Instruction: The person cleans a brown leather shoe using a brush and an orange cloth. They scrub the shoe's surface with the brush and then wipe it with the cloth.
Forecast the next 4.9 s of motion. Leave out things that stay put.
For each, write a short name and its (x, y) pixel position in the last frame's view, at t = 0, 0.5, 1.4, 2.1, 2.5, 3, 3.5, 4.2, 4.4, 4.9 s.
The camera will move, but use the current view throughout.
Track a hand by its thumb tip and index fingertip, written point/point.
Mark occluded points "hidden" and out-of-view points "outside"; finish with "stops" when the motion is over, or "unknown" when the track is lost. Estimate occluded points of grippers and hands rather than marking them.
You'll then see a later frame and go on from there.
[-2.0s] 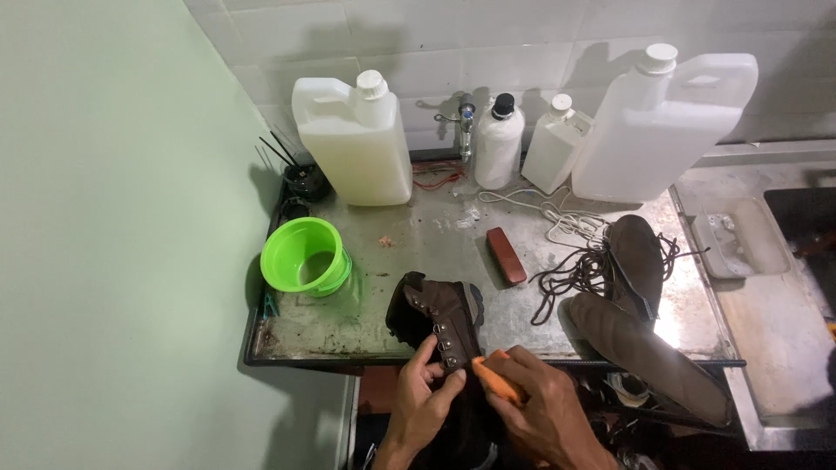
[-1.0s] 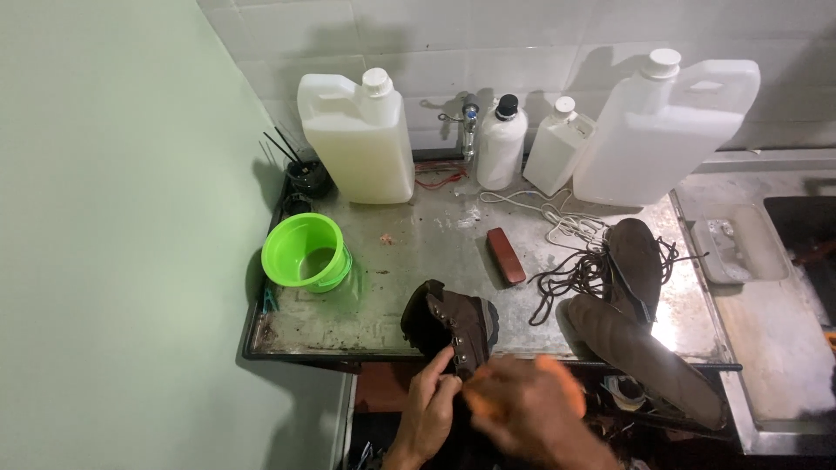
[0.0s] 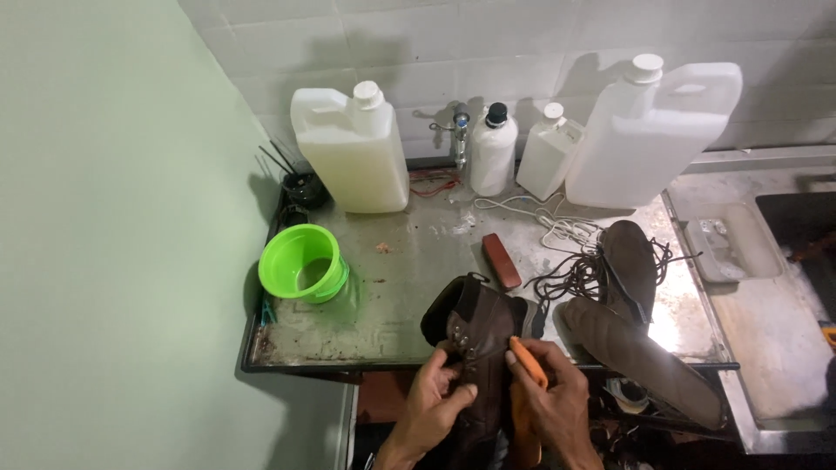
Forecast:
brown leather boot: (479, 355) (497, 332) (489, 347) (483, 345) (486, 362) (511, 322) (525, 350) (504, 372) (497, 375) (490, 374)
orange cloth: (525, 392) (515, 398) (500, 409) (509, 416) (511, 410) (536, 385) (552, 386) (527, 413) (521, 419) (516, 423)
left hand: (479, 380)/(480, 344) (481, 374)/(496, 362) (470, 382)/(490, 360) (470, 376)/(483, 363) (477, 373)/(487, 374) (506, 352)/(517, 330) (522, 345)/(532, 332) (498, 361)/(513, 349) (494, 367)/(500, 356) (490, 363)/(499, 356)
right hand: (510, 357)/(513, 343) (500, 352)/(480, 330) (473, 386)/(470, 360) (488, 378)/(475, 351) (496, 365)/(486, 340) (512, 358)/(500, 333) (535, 354)/(519, 326) (516, 375)/(502, 342) (510, 381)/(496, 359) (526, 380)/(520, 354)

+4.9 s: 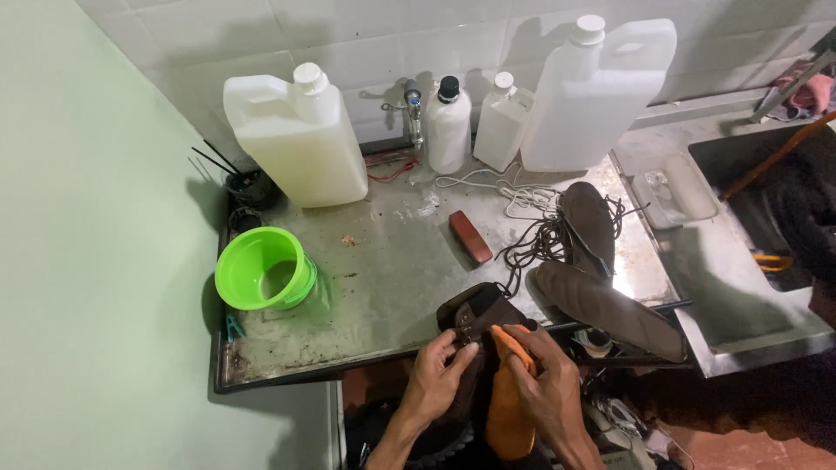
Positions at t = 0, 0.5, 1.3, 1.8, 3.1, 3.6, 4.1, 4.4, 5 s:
brown leather boot: (478, 355) (461, 348) (453, 346) (450, 342) (460, 339) (458, 341) (458, 340) (474, 318) (474, 319)
orange cloth: (509, 398) (486, 387) (478, 387) (471, 386) (482, 378) (482, 379) (484, 377) (483, 381) (481, 387)
left hand: (477, 345)/(484, 336) (452, 326)/(452, 309) (437, 318)/(449, 328) (436, 322)/(437, 347) (454, 314)/(464, 313) (452, 312)/(461, 312) stops
right hand: (514, 355)/(504, 331) (468, 329)/(462, 309) (458, 342)/(450, 321) (453, 344)/(443, 331) (468, 319)/(464, 300) (466, 318)/(463, 308) (462, 310)/(466, 300) (469, 338)/(467, 331) (469, 353)/(454, 340)

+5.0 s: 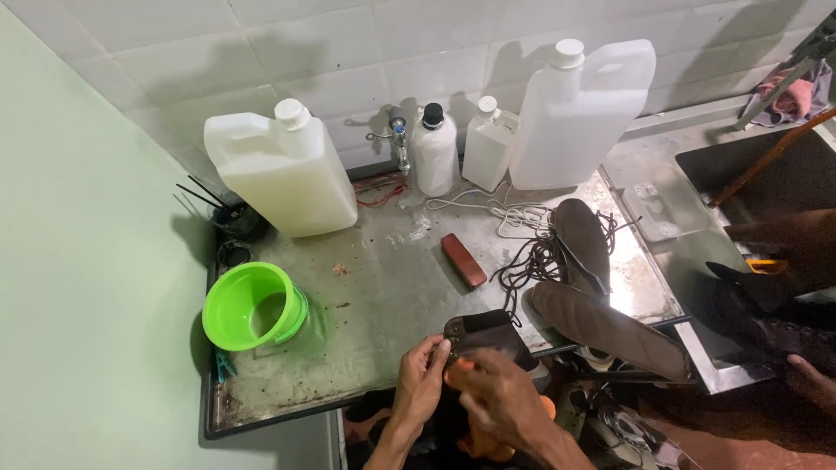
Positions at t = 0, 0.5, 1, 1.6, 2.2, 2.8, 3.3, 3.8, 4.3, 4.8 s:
brown leather boot: (473, 347) (476, 352) (469, 382) (459, 380) (458, 382) (458, 382) (461, 380) (458, 381) (461, 386) (466, 386)
orange cloth: (483, 420) (476, 404) (494, 433) (489, 431) (486, 434) (486, 432) (490, 428) (488, 432) stops
left hand: (448, 341)/(455, 339) (449, 348)/(458, 348) (459, 357)/(466, 358) (453, 353)/(462, 350) (451, 350)/(461, 356) (449, 351)/(461, 357) (449, 348)/(460, 355) (447, 351)/(459, 357) (449, 355)/(460, 360) (450, 356)/(461, 367)
right hand: (469, 384)/(454, 372) (472, 389)/(453, 374) (477, 365)/(469, 343) (468, 360)/(460, 351) (468, 363)/(458, 355) (465, 363)/(456, 347) (463, 357)/(460, 342) (455, 358)/(452, 344) (462, 363)/(456, 353) (472, 359)/(465, 345)

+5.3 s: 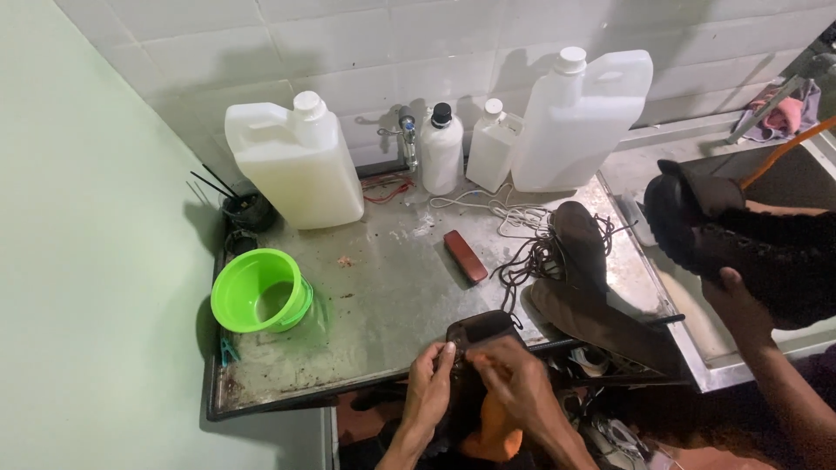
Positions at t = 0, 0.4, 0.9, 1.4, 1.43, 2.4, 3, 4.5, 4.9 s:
brown leather boot: (468, 369) (470, 370) (470, 364) (467, 368) (468, 368) (477, 345) (467, 352) stops
orange cloth: (496, 424) (495, 421) (497, 423) (496, 428) (495, 429) (478, 379) (497, 400) (481, 337) (495, 410)
left hand: (451, 342)/(463, 353) (462, 344)/(470, 353) (461, 358)/(468, 350) (460, 351)/(466, 348) (460, 351)/(466, 349) (459, 334)/(471, 336) (460, 353)/(438, 331) (456, 363)/(435, 340) (459, 361)/(435, 341)
right hand: (478, 365)/(467, 356) (475, 351)/(474, 334) (470, 364)/(466, 353) (472, 368)/(466, 359) (470, 374)/(465, 365) (469, 378)/(463, 363) (491, 332)/(490, 318) (475, 345)/(476, 344) (494, 331)/(495, 323)

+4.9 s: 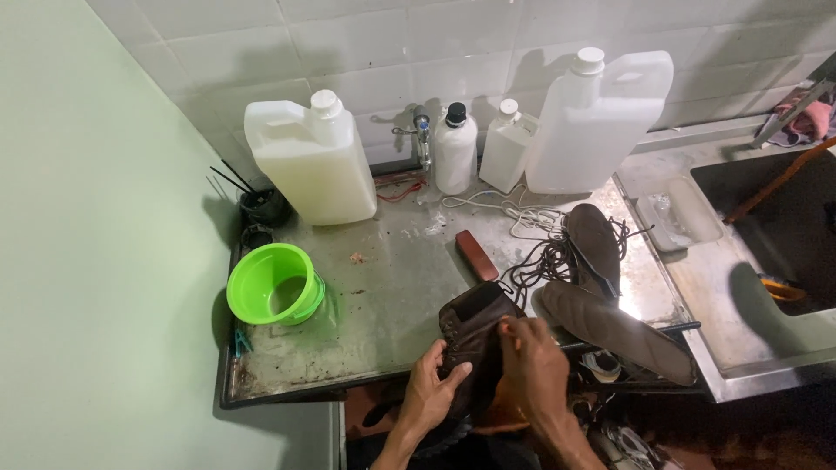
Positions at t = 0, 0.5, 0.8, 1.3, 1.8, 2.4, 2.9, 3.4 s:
brown leather boot: (478, 350) (479, 353) (478, 346) (475, 348) (470, 348) (478, 347) (460, 342) (480, 324)
orange cloth: (502, 411) (527, 375) (511, 403) (510, 399) (533, 392) (552, 361) (480, 372) (472, 366)
left hand: (467, 361)/(444, 340) (465, 361)/(447, 340) (467, 359)/(460, 342) (466, 359)/(458, 344) (465, 356)/(454, 335) (467, 356)/(465, 337) (458, 357)/(434, 335) (447, 369)/(456, 332)
right hand: (502, 332)/(504, 324) (544, 314)/(537, 311) (500, 342)/(505, 323) (500, 346)/(498, 334) (548, 372)/(565, 400) (549, 337)/(553, 338) (489, 338)/(490, 344) (474, 338)/(466, 337)

